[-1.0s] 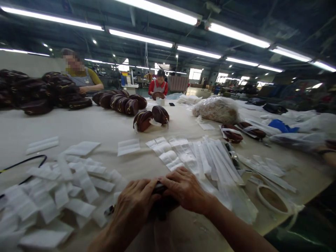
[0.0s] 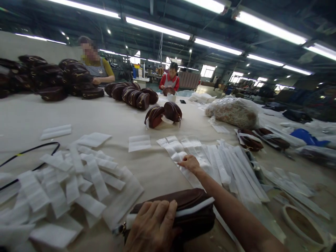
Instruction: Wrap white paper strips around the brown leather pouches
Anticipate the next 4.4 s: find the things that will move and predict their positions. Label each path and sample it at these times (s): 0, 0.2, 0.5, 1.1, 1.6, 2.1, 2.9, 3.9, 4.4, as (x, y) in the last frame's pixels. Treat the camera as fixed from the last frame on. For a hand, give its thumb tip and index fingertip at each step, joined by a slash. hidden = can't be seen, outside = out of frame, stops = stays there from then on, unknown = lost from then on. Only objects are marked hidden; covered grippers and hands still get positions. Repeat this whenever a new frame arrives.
brown leather pouch: (173, 216) (172, 217) (173, 218) (179, 219) (175, 219) (171, 218) hidden (177, 240) (179, 227)
wide white paper strip: (177, 155) (177, 155) (177, 155) (177, 155) (177, 155) (179, 155) (162, 245) outside (181, 239)
narrow white padding strip: (181, 211) (181, 212) (184, 213) (185, 208) (185, 210) (181, 211) hidden hidden (188, 215)
right hand: (178, 163)/(182, 164) (180, 159)/(184, 163) (188, 159)/(189, 159) (300, 209)/(296, 216) (200, 160)/(204, 167) (175, 155)/(179, 157) (178, 210)/(184, 217) (183, 230)/(178, 229) (198, 186)/(193, 183)

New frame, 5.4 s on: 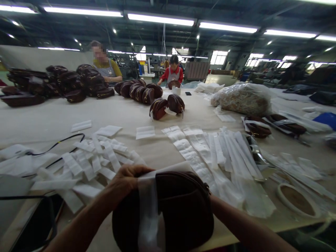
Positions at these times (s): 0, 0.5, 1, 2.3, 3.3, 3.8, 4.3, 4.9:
brown leather pouch: (163, 211) (167, 200) (164, 193) (160, 194) (163, 194) (163, 192) stops
wide white paper strip: (149, 206) (155, 200) (167, 191) (166, 188) (165, 194) (166, 196) (166, 198) (167, 199)
left hand: (153, 185)/(158, 174) (162, 176)/(161, 173) (163, 172)/(165, 171) (162, 171)/(162, 170) (161, 170)/(160, 170) (157, 211)/(168, 185) (158, 206)/(170, 198) (158, 214)/(168, 207)

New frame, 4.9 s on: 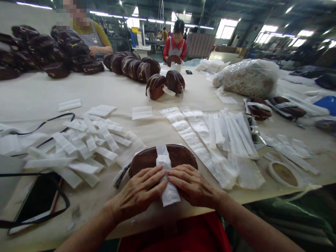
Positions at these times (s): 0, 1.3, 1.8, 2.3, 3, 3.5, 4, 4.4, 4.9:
brown leather pouch: (163, 168) hidden hidden (156, 165) (157, 167) (163, 168) (163, 167) stops
wide white paper strip: (166, 175) hidden hidden (164, 166) (163, 172) stops
long folded white paper strip: (218, 133) (218, 133) (221, 127) (216, 116) (199, 204) (182, 187) (175, 186) (172, 187) (168, 187)
right hand: (178, 186)/(168, 180) (251, 143)/(245, 142) (216, 126)/(219, 127) (229, 134)/(232, 134) (199, 204)/(200, 199) (157, 196)/(161, 197) (167, 202)/(167, 209) (190, 189)/(185, 190) (180, 197)/(171, 190)

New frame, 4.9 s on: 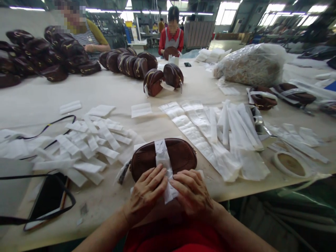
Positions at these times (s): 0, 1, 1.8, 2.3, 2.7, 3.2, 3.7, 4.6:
wide white paper strip: (165, 169) (164, 163) (164, 162) (165, 166) (166, 169) (166, 171) (166, 167) (166, 177)
right hand: (181, 192)/(171, 185) (175, 199)/(171, 198) (175, 197)/(169, 196) (191, 206)/(178, 198) (183, 211)/(173, 210) (180, 222)/(174, 220) (184, 207)/(174, 203) (186, 228)/(175, 223)

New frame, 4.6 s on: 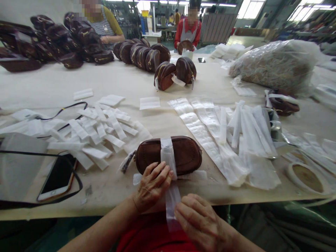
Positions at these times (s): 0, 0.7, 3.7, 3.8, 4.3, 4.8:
wide white paper strip: (170, 172) (167, 153) hidden (168, 151) stops
left hand: (167, 180)/(173, 175) (157, 181)/(168, 177) unknown
right hand: (186, 225)/(174, 218) (174, 155)/(168, 157) (292, 163)/(297, 168) (283, 165)/(285, 168) (172, 153)/(174, 156) (168, 150)/(165, 143)

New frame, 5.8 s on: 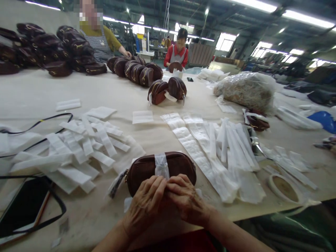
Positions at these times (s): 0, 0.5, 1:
wide white paper strip: (162, 168) (163, 177) (163, 176)
right hand: (172, 198)/(160, 194) (184, 167)/(189, 156) (171, 169)/(173, 158)

